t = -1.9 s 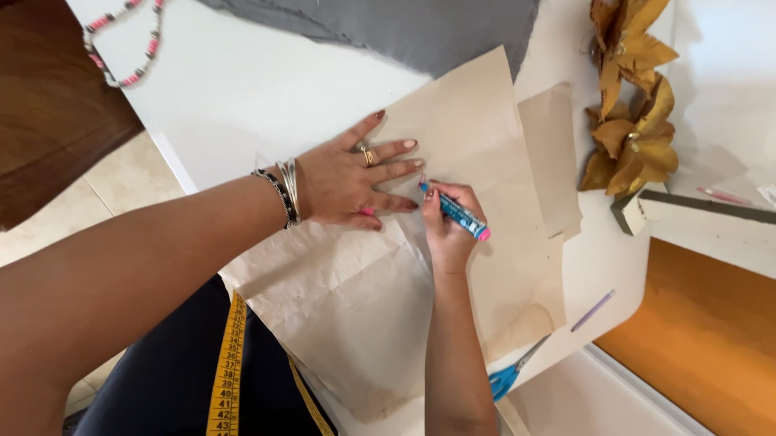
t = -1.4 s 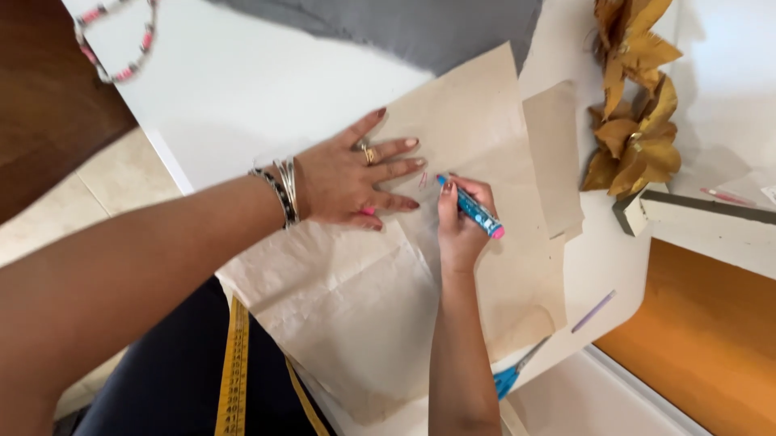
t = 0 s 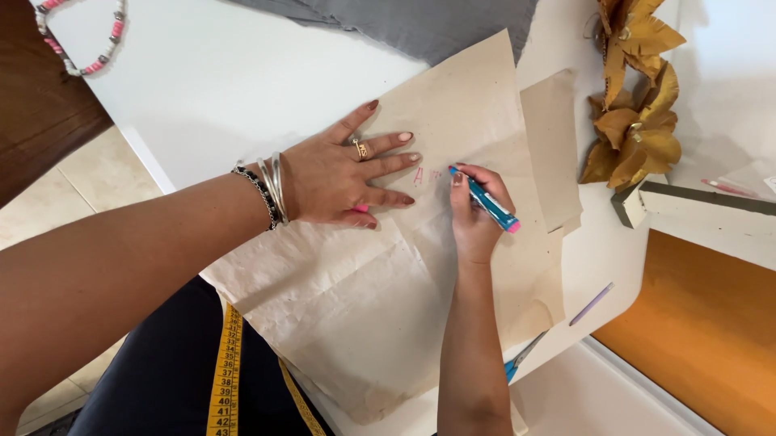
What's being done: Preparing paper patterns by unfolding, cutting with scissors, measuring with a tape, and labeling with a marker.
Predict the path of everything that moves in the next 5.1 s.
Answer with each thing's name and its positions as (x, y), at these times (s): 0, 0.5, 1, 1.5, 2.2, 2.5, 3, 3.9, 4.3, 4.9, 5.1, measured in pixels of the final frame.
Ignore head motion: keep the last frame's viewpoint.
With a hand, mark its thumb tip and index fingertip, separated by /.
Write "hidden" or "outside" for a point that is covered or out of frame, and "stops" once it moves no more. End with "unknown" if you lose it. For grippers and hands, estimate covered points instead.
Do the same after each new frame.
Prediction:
blue marker with pink cap: (485, 200) (490, 204) (492, 200) (497, 208) (469, 220) (483, 223) (474, 226) (498, 223) (509, 232) (473, 248) (470, 247)
right hand: (459, 171)/(461, 169) (461, 175)/(462, 177) (469, 174)/(468, 175) (474, 174)/(474, 178) (437, 196)/(441, 197) (454, 203)/(455, 200) (449, 198)/(451, 199) (474, 200)/(475, 195) (485, 210)/(487, 202) (449, 221)/(447, 218) (451, 219)/(449, 217)

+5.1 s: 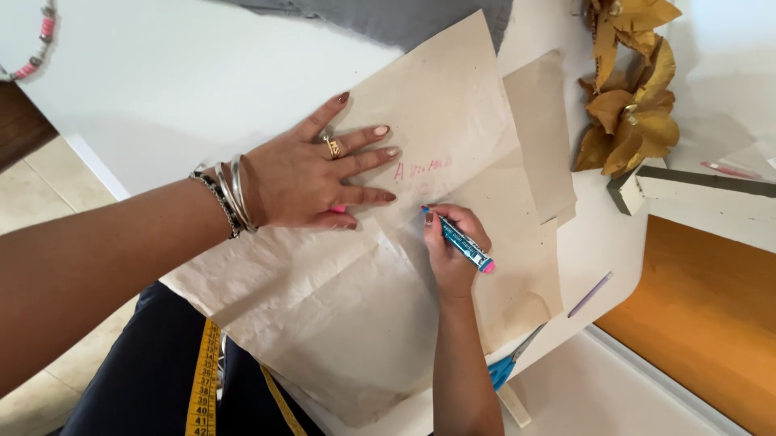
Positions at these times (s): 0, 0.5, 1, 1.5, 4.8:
blue marker with pink cap: (458, 240) (457, 238) (471, 240) (462, 239) (600, 218)
right hand: (437, 212)/(436, 209) (431, 214)/(429, 210) (447, 219)/(449, 208) (439, 212)/(440, 207) outside/(388, 432)

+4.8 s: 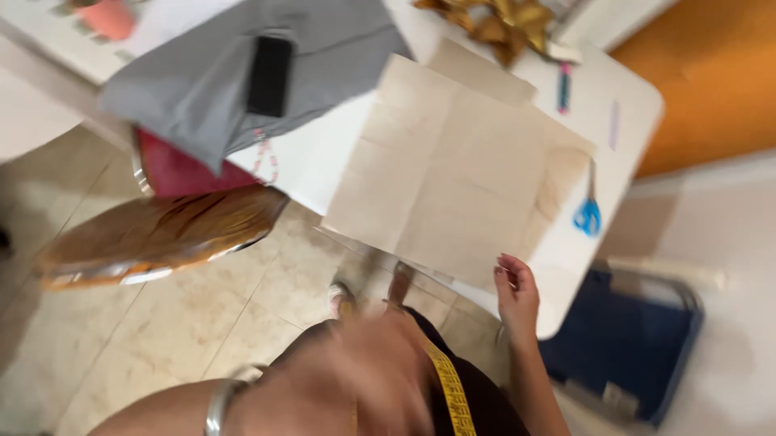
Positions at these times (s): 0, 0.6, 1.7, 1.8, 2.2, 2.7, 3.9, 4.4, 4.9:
large creased beige pattern paper: (443, 173) (439, 175) (397, 144) (386, 148) (290, 171) (305, 186) (414, 185) (422, 174) (434, 170)
narrow stained beige pattern paper: (558, 182) (558, 182) (558, 182) (558, 182) (558, 182) (520, 188) (537, 203) (530, 194) (627, 200)
left hand: (307, 423)/(362, 422) (342, 203)/(319, 185) (281, 197)/(280, 188) (265, 191)/(264, 179) (177, 202)/(179, 197) (197, 222)/(198, 207) (340, 194)/(337, 175) (342, 178)/(342, 169) (340, 190)/(336, 167)
right hand: (501, 268)/(504, 258) (517, 225)/(541, 219) (480, 217)/(509, 193) (472, 216)/(497, 186) (537, 213)/(574, 222) (571, 191)/(574, 182) (578, 214)/(582, 213) (571, 198)/(579, 197) (665, 235)/(677, 231)

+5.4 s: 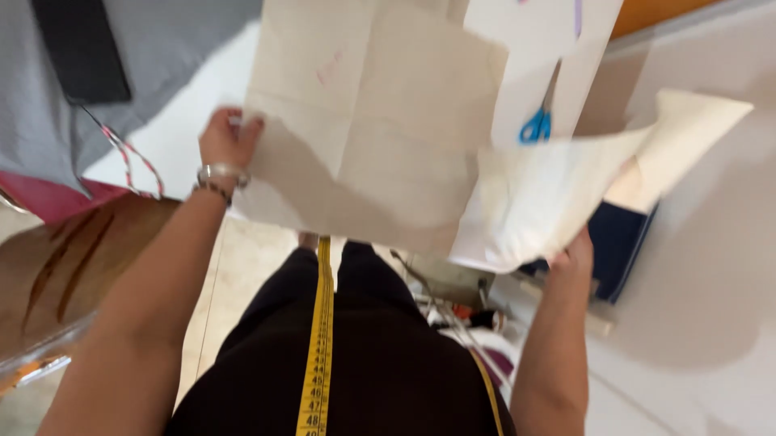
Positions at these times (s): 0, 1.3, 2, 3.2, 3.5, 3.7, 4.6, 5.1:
large creased beige pattern paper: (364, 127) (317, 115) (307, 106) (339, 55) (330, 79) stops
narrow stained beige pattern paper: (588, 182) (613, 170) (592, 212) (293, 123) (255, 129) (252, 128) (257, 84) (257, 90)
left hand: (257, 124)/(242, 120) (198, 108)/(190, 107) (196, 112)/(185, 109) (232, 196)/(218, 175) (195, 215)/(169, 174) (193, 217)/(190, 195) (192, 217)/(187, 201) (193, 219)/(181, 208)
right hand: (582, 207)/(582, 208) (689, 238)/(664, 255) (684, 224)/(693, 205) (371, 102)/(375, 92) (330, 98)/(342, 81) (321, 93)/(327, 75) (323, 53)/(327, 28) (321, 57)/(328, 25)

